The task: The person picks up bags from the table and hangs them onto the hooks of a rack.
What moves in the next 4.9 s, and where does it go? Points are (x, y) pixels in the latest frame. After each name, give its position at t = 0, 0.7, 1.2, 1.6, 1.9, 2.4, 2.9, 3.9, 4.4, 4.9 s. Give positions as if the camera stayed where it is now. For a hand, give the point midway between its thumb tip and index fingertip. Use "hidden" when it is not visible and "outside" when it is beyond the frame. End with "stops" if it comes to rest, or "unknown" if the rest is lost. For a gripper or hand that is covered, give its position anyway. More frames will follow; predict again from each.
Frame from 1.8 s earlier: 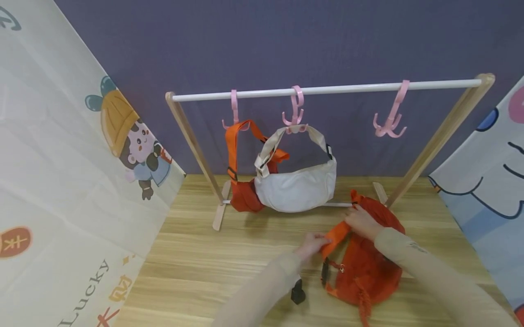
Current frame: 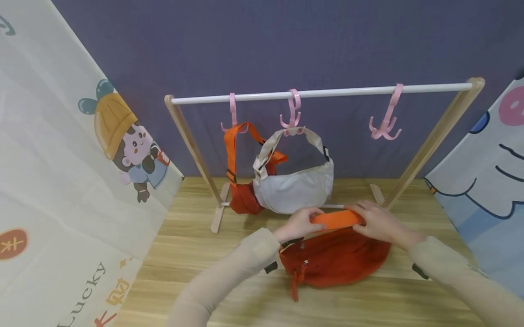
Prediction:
large orange waist bag: (337, 256) (341, 238) (352, 234) (360, 232) (367, 228) (381, 209) (390, 193) (390, 186) (387, 188) (386, 190)
left hand: (330, 222) (333, 214) (342, 199) (349, 190) (355, 179) (367, 155) (377, 132) (378, 123) (375, 129) (375, 133)
right hand: (353, 217) (365, 208) (375, 194) (384, 186) (393, 179) (410, 154) (425, 131) (417, 121) (412, 128) (410, 130)

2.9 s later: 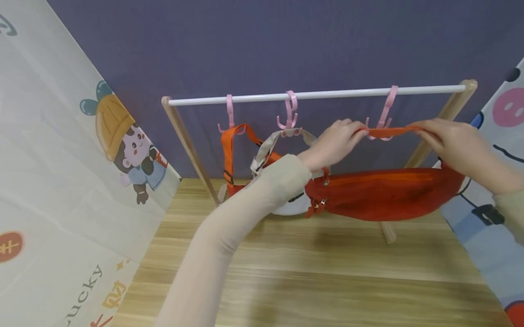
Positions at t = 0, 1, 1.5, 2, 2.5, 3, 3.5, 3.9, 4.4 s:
large orange waist bag: (386, 193) (387, 186) (384, 189) (383, 191) (381, 189) stops
left hand: (373, 133) (373, 124) (371, 131) (371, 135) (367, 136) (363, 141) (354, 155) (339, 173) unknown
right hand: (419, 132) (412, 122) (407, 129) (406, 131) (406, 133) (408, 132) (410, 133) (400, 149) unknown

